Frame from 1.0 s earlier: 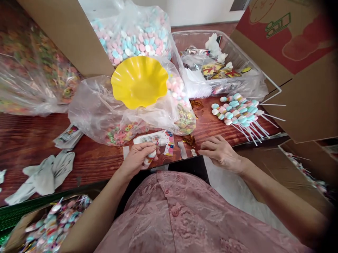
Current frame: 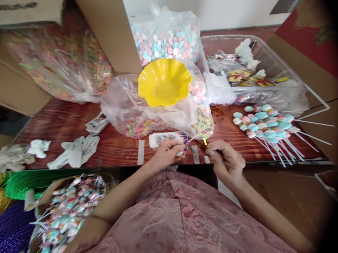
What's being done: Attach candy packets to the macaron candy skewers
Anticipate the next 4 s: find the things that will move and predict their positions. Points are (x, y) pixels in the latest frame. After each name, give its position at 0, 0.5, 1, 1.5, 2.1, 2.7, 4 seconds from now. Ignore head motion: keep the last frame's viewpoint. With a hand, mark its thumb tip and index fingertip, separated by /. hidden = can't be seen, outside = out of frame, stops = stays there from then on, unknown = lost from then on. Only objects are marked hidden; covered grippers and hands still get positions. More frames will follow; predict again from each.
wrapped macaron candy skewer: (180, 150) (166, 149) (170, 145) (160, 172) (158, 171) (160, 118) (93, 192)
gold twist tie: (205, 143) (173, 142) (175, 140) (173, 161) (170, 151) (165, 139) (109, 185)
left hand: (186, 146)/(185, 152) (171, 145)/(168, 152) (173, 140)/(171, 148) (174, 171)/(171, 172) (169, 178)/(169, 177) (170, 143)/(170, 139) (101, 188)/(109, 185)
right hand: (207, 151)/(204, 152) (174, 145)/(172, 135) (174, 144)/(177, 147) (181, 169)/(176, 172) (173, 170)/(172, 172) (167, 141)/(170, 146) (147, 170)/(152, 172)

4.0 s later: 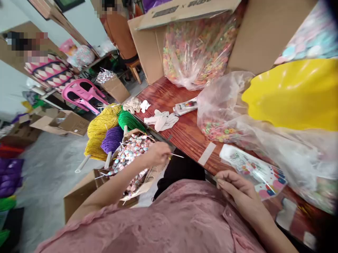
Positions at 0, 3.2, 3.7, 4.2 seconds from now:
clear printed candy packet: (252, 169) (252, 169) (272, 171) (283, 171)
left hand: (165, 155)/(169, 157) (255, 167)/(253, 168) (254, 165)/(249, 166) (276, 162)/(263, 162)

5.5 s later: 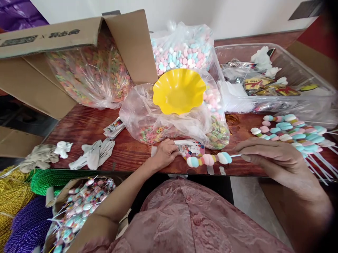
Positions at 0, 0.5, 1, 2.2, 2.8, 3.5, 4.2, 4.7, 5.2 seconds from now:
pastel macaron candy skewer: (210, 160) (186, 177) (168, 165) (198, 163) (206, 154) (199, 162) (191, 154) (186, 152) (185, 154)
clear printed candy packet: (187, 148) (188, 149) (180, 148) (185, 148) (180, 150) (179, 156) (176, 152) stops
left hand: (180, 151)/(177, 154) (180, 149)/(179, 150) (179, 147)/(178, 147) (175, 145)/(174, 145) (181, 152)/(180, 152) (184, 158)/(183, 160) (179, 152)/(183, 151) (184, 153)/(181, 153) (184, 154)/(181, 153)
right hand: (246, 155)/(236, 158) (212, 171)/(209, 175) (191, 159)/(189, 164) (226, 160)/(223, 160) (239, 163)/(235, 161) (229, 171)/(219, 169) (220, 166)/(213, 163) (217, 162)/(206, 159) (218, 163)/(208, 162)

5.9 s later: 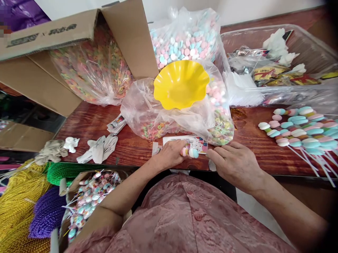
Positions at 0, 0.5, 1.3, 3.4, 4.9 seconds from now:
pastel macaron candy skewer: (185, 151) (184, 153) (186, 152) (178, 156) (176, 157)
clear printed candy packet: (180, 151) (181, 153) (183, 152) (176, 157) hidden
left hand: (186, 152)/(184, 152) (191, 161)/(187, 156) (190, 160)/(195, 135) (185, 167)/(183, 161) unknown
right hand: (216, 154)/(210, 156) (214, 154)/(209, 158) (212, 151)/(207, 155) (204, 154)/(198, 157) (204, 162)/(195, 163)

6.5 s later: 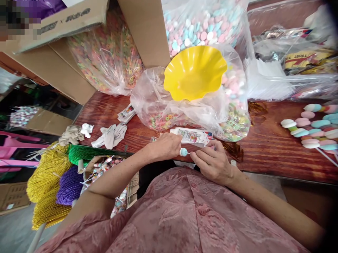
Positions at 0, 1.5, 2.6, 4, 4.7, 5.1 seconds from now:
pastel macaron candy skewer: (177, 150) (179, 144) (176, 147) (176, 150) (170, 146) (161, 138)
clear printed candy packet: (175, 149) (175, 143) (176, 148) (176, 150) (170, 146) (159, 137)
left hand: (180, 145)/(178, 146) (181, 155)/(179, 138) (182, 156)/(180, 150) (182, 160)/(183, 154) (179, 154)/(176, 143) (169, 149)/(164, 147)
right hand: (195, 157)/(191, 156) (205, 153)/(194, 152) (195, 147)/(189, 149) (191, 145)/(192, 149) (187, 145)/(187, 150) (185, 145)/(184, 147)

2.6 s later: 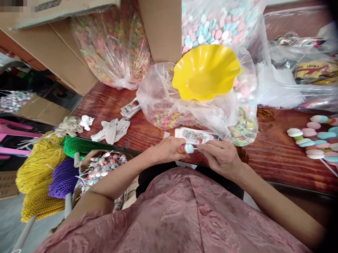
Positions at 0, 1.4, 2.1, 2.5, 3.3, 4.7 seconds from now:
pastel macaron candy skewer: (182, 148) (182, 151) (177, 147) (167, 137) (164, 138) (195, 128)
clear printed candy packet: (181, 148) (182, 151) (177, 147) (166, 136) (163, 137) (195, 130)
left hand: (187, 157)/(185, 151) (187, 161)/(188, 155) (186, 155)/(183, 143) (175, 149)/(169, 147) (168, 150)/(167, 156) (198, 118)/(196, 125)
right hand: (204, 149)/(197, 151) (199, 147)/(200, 151) (195, 147)/(195, 151) (192, 146)/(191, 149) (181, 149)/(178, 149) (201, 120)/(196, 123)

